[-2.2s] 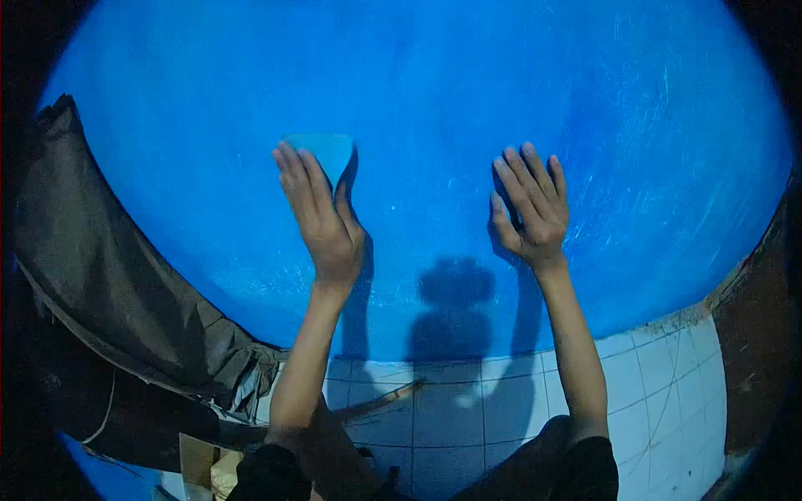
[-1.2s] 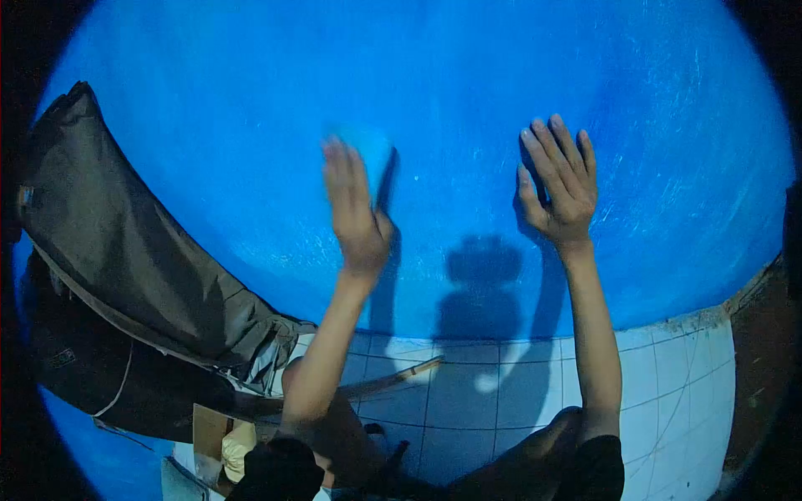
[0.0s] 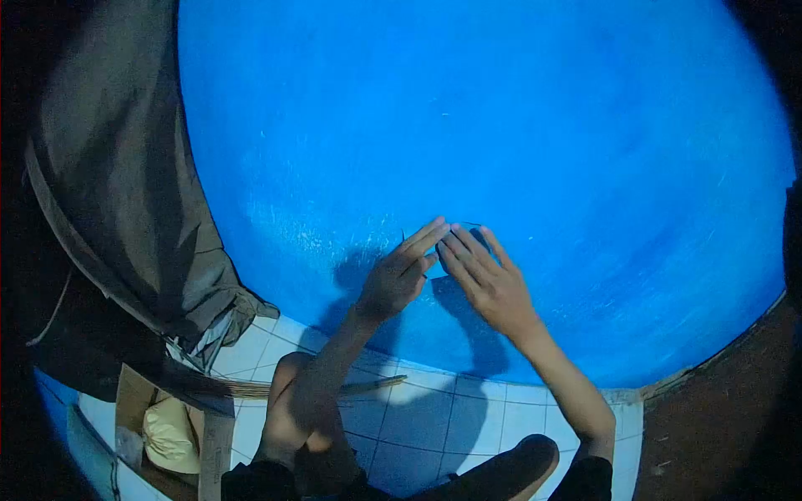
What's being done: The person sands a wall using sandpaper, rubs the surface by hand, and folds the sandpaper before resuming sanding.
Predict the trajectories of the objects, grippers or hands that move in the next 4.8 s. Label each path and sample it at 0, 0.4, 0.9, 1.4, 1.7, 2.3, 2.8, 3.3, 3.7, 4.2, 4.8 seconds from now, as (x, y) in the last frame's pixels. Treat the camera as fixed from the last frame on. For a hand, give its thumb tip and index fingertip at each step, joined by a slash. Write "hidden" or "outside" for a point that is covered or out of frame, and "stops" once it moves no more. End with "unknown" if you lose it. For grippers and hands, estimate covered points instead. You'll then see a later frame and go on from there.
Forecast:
light blue sandpaper sheet: (447, 242) (450, 250) (472, 239) (491, 228) (471, 276) (493, 234) (516, 202) (515, 185) (502, 207) (503, 185) (474, 248)
left hand: (424, 262)/(441, 250) (415, 268)/(428, 248) (420, 275)/(425, 214) (427, 275)/(423, 210) (429, 275)/(424, 211) (431, 273)/(425, 209) (428, 274)/(422, 210) (420, 275)/(423, 213) (411, 248)/(421, 210) stops
right hand: (462, 275)/(442, 250) (449, 270)/(432, 245) (475, 254)/(460, 226) (482, 245)/(478, 213) (458, 279)/(460, 254) (477, 248)/(484, 217) (497, 226)/(506, 185) (491, 222)/(495, 175) (485, 220)/(487, 188) (479, 204)/(484, 171) (460, 264)/(466, 237)

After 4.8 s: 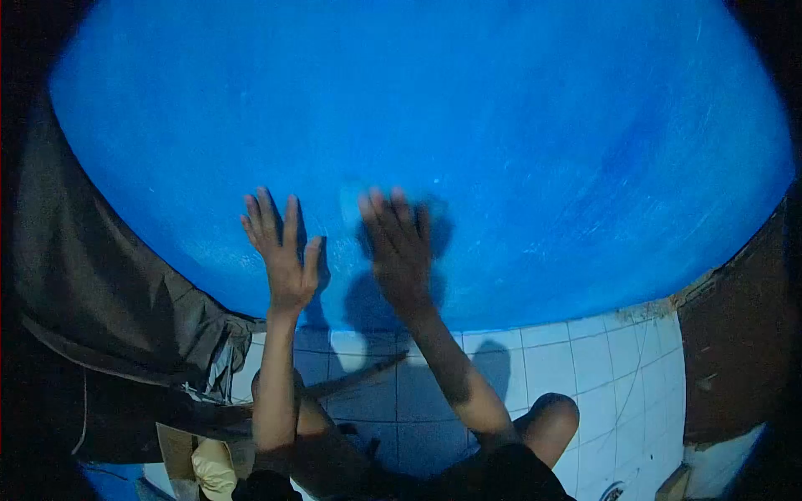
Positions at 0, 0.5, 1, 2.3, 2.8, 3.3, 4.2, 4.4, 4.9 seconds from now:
light blue sandpaper sheet: (382, 213) (398, 225) (399, 220) (379, 240) (355, 223) (323, 173) (344, 201) (349, 107) (304, 142)
left hand: (316, 236)/(292, 196) (318, 241)/(293, 196) (317, 238)/(288, 192) (282, 245)/(262, 206) (269, 250)/(248, 211) (252, 237)/(226, 202) (236, 246)/(209, 210) (246, 247)/(221, 208) (250, 232)/(234, 201)
right hand: (376, 236)/(362, 205) (387, 238)/(367, 213) (395, 239)/(370, 208) (374, 261)/(355, 231) (348, 244)/(332, 214) (324, 211)/(297, 170) (355, 230)/(321, 198) (359, 170)/(312, 115) (309, 185)/(280, 139)

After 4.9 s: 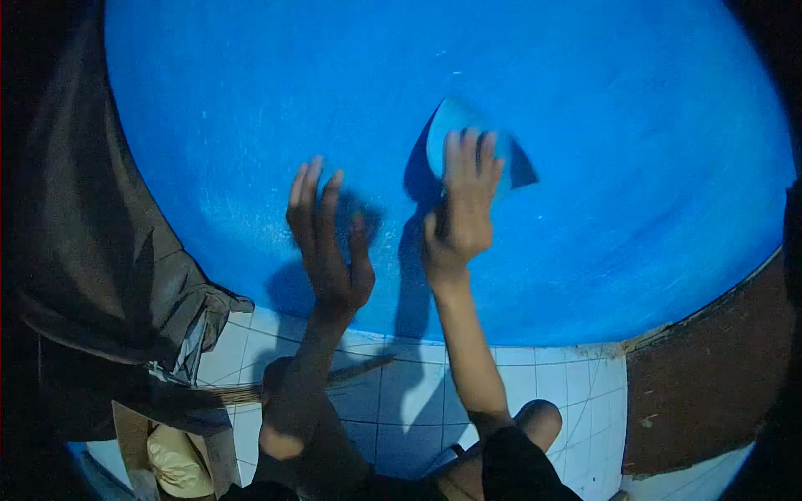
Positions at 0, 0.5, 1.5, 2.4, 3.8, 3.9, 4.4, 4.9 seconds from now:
light blue sandpaper sheet: (476, 150) (448, 198) (511, 216) (369, 399) (579, 263) (589, 202) (502, 217) (591, 179)
left hand: (359, 215)/(343, 173) (364, 217)/(349, 177) (423, 247)/(414, 199) (433, 295)/(460, 265) (450, 281)/(462, 240) (450, 280)/(459, 237) (439, 274)/(444, 230) (438, 271)/(440, 227)
right hand: (453, 190)/(459, 137) (427, 240)/(423, 195) (478, 230)/(488, 199) (371, 390)/(367, 368) (559, 276)/(568, 274) (567, 231)/(582, 228) (502, 225)/(493, 189) (557, 199)/(560, 160)

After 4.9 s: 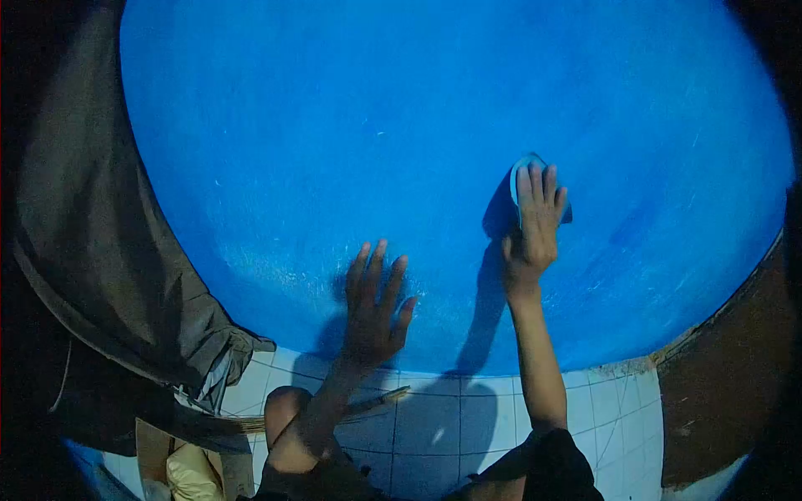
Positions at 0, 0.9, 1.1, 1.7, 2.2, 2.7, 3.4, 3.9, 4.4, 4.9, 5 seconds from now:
light blue sandpaper sheet: (536, 194) (411, 262) (469, 176) (395, 265) (403, 257) (418, 200) (392, 242) (385, 240) (396, 240) (410, 206) (370, 172)
left hand: (408, 297)/(403, 258) (390, 291)/(368, 251) (371, 285)/(346, 249) (351, 287)/(329, 250) (357, 276)/(328, 249) (375, 279)/(343, 240) (411, 298)/(353, 248) (406, 297)/(356, 247) (391, 298)/(329, 240) (403, 308)/(347, 242) (409, 308)/(356, 245)
right hand: (510, 220)/(498, 183) (414, 268)/(397, 237) (447, 210)/(430, 169) (396, 269)/(375, 241) (401, 271)/(378, 242) (408, 218)/(385, 183) (386, 250)/(368, 217) (384, 257)/(360, 228) (391, 255)/(364, 224) (401, 230)/(379, 196) (364, 202)/(339, 163)

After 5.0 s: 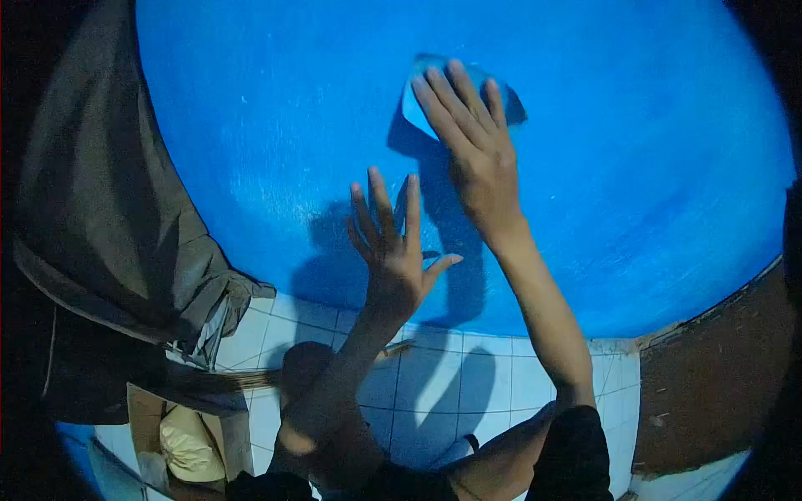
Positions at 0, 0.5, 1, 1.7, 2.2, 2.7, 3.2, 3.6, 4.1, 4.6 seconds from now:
light blue sandpaper sheet: (456, 101) (447, 118) (435, 122) (471, 195) (474, 196) (481, 198) (476, 197) (451, 172) (474, 172) (477, 155)
left hand: (454, 257)/(415, 182) (448, 259)/(398, 186) (451, 257)/(396, 189) (463, 268)/(405, 203) (449, 259)/(407, 199) (453, 261)/(407, 198) (465, 253)/(406, 197) (467, 255)/(411, 203) (463, 260)/(414, 204) (462, 265)/(418, 204)
right hand: (441, 134)/(423, 85) (437, 150)/(411, 107) (418, 159)/(401, 110) (449, 217)/(441, 183) (457, 217)/(441, 185) (465, 219)/(450, 187) (460, 219)/(444, 186) (433, 198)/(417, 157) (452, 205)/(439, 159) (457, 180)/(445, 136)

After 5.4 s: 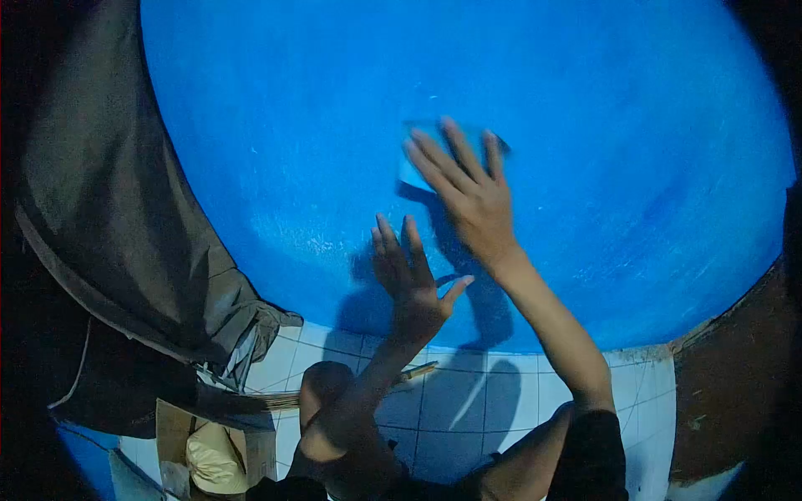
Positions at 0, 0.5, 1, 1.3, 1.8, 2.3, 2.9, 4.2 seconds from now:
light blue sandpaper sheet: (451, 157) (463, 168) (471, 172) (500, 213) (499, 218) (488, 239) (480, 257) (411, 165)
left hand: (470, 278)/(410, 221) (469, 282)/(410, 227) (466, 289)/(415, 228) (463, 274)/(414, 220) (469, 281)/(419, 228) (438, 258)/(395, 218) (428, 251)/(386, 211) (363, 237)/(353, 225)
right hand: (440, 182)/(413, 145) (448, 189)/(425, 151) (458, 192)/(436, 154) (485, 231)/(470, 199) (485, 236)/(471, 203) (477, 252)/(462, 224) (467, 268)/(453, 243) (406, 186)/(375, 153)

